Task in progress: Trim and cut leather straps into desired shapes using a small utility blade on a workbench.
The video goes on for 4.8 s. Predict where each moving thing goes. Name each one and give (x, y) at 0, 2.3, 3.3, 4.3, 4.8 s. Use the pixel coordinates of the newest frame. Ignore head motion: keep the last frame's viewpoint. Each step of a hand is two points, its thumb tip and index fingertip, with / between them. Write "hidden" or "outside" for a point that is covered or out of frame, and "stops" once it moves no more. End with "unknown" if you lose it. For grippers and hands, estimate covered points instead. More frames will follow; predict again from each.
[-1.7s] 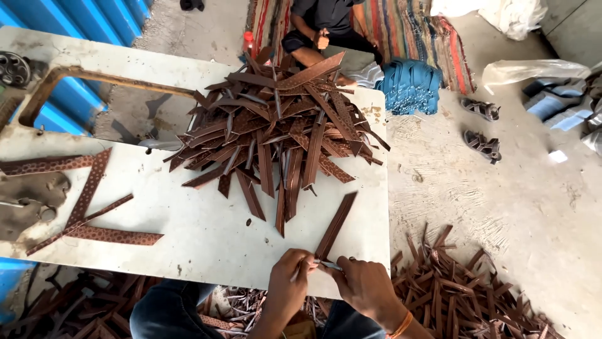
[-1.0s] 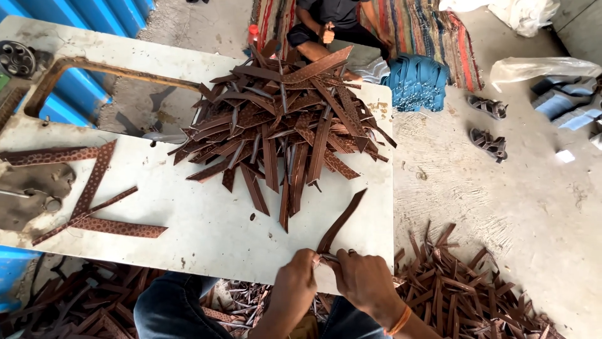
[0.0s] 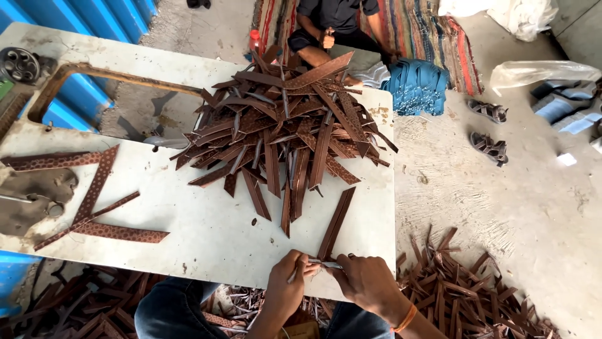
small metal thread snips: (332, 266) (341, 258) (372, 265) (373, 265) hidden
brown leather sandal strap: (317, 73) (317, 73) (283, 168) (338, 230) (341, 238)
left hand: (305, 257)/(309, 265) (301, 257)/(291, 262) (285, 191)/(280, 182) (339, 260)/(337, 245) unknown
right hand: (330, 269)/(339, 270) (333, 262)/(330, 253) (357, 259)/(353, 261) (376, 267)/(373, 243) unknown

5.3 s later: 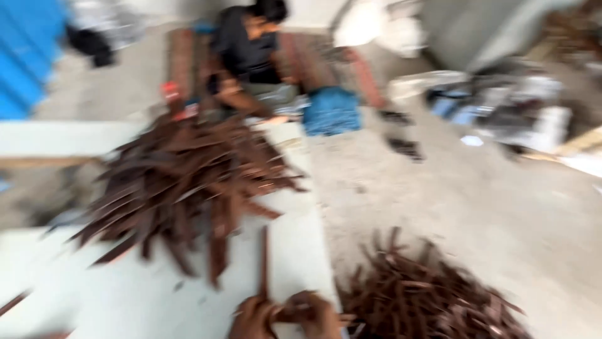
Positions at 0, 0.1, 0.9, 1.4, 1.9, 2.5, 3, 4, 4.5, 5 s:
brown leather sandal strap: (265, 273) (262, 273) (253, 266) (253, 264) (261, 268) stops
left hand: (273, 320)/(273, 312) (269, 318)/(268, 309) (249, 299)/(251, 302) (251, 298)/(250, 303) (248, 301)/(250, 304) (246, 303)/(245, 305) (247, 302)/(246, 304) (245, 305)/(243, 309) (247, 304)/(243, 309) (241, 304)/(241, 308)
right hand: (296, 323)/(289, 313) (287, 314)/(285, 307) (275, 304)/(284, 303) (282, 303)/(287, 299) (271, 310)/(283, 312) (270, 307)/(280, 307) (268, 308)/(283, 308) (272, 309)/(282, 308) (275, 309)/(286, 307) (268, 307)/(279, 304)

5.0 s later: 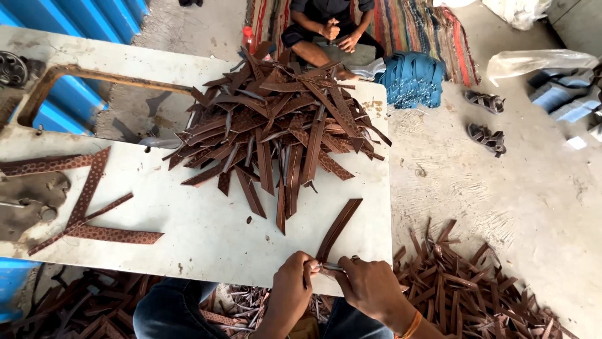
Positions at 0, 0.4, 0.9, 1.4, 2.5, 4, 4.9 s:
small metal thread snips: (333, 267) (332, 267) (329, 266) (328, 266) (326, 267) hidden (414, 261)
brown leather sandal strap: (328, 165) (328, 165) (328, 165) (328, 165) (328, 165) (328, 165) (318, 237)
left hand: (311, 261)/(310, 265) (314, 262)/(311, 266) (309, 264)/(307, 266) (312, 267)/(308, 265) (295, 265)/(297, 268) (247, 297)/(246, 280) (330, 274)/(327, 263)
right hand: (336, 273)/(346, 274) (335, 272)/(345, 275) (333, 270)/(341, 274) (334, 275)/(343, 276) (327, 271)/(334, 273) (311, 267)/(309, 263) (392, 254)/(390, 255)

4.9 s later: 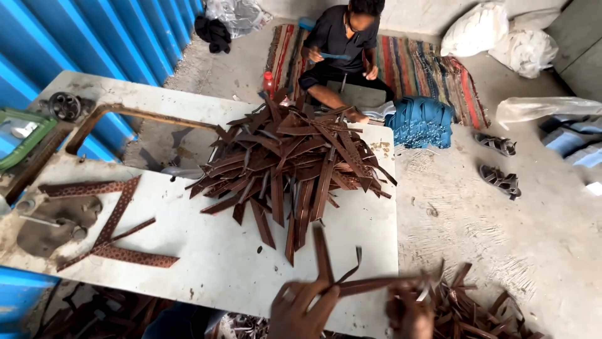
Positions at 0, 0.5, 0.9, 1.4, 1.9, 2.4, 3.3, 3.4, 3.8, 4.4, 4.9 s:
small metal thread snips: (422, 295) (375, 288) (377, 297) (370, 296) (361, 294) (352, 297) (349, 296) (349, 295) (347, 292) stops
brown leather sandal strap: (325, 264) (323, 251) (344, 248) (344, 252) (346, 254) (351, 253) (348, 252) stops
left hand: (336, 301)/(333, 290) (327, 297)/(326, 286) (339, 288)/(337, 283) (347, 297)/(332, 288) (331, 285)/(328, 289) (331, 290)/(332, 285) (330, 291)/(330, 285) (330, 290)/(330, 285) stops
right hand: (400, 287)/(399, 288) (375, 296)/(376, 280) (367, 307)/(379, 289) (355, 282)/(357, 277) (355, 297)/(361, 309) (350, 301)/(361, 308) (349, 302)/(364, 312) (348, 302)/(363, 310) (348, 300)/(363, 313) (349, 297)/(365, 310) (348, 295)/(363, 306)

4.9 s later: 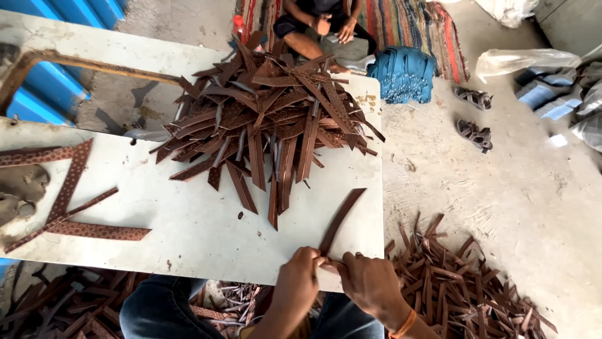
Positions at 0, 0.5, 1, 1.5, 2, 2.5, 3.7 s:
left hand: (318, 260)/(314, 259) (319, 257)/(316, 258) (311, 256)/(315, 259) (315, 255)/(317, 258) (317, 259)/(311, 258) (306, 262)/(310, 261) (300, 257)/(305, 263)

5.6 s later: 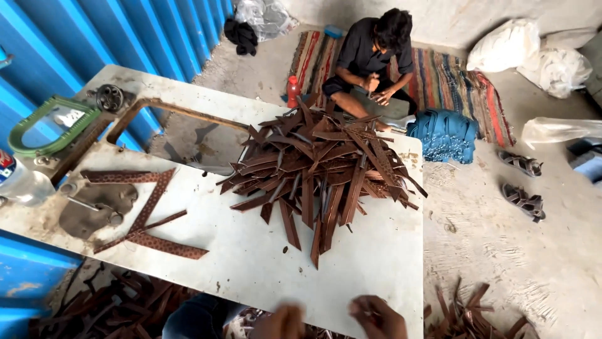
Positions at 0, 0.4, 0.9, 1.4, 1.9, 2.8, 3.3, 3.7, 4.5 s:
small metal thread snips: (365, 310) (379, 314) (378, 310) (377, 305) (375, 300) (385, 304) (370, 296) (366, 293) (367, 289)
brown leather sandal strap: hidden hidden (338, 253) (366, 256) (367, 264) (375, 262) stops
right hand: (350, 307)/(351, 305) (360, 306)/(361, 307) (390, 301)/(386, 302) (401, 317)/(399, 305) (366, 305)/(371, 308) (371, 303)/(376, 294) (371, 299)/(377, 310) (368, 299)/(378, 310) (366, 293)/(380, 306)

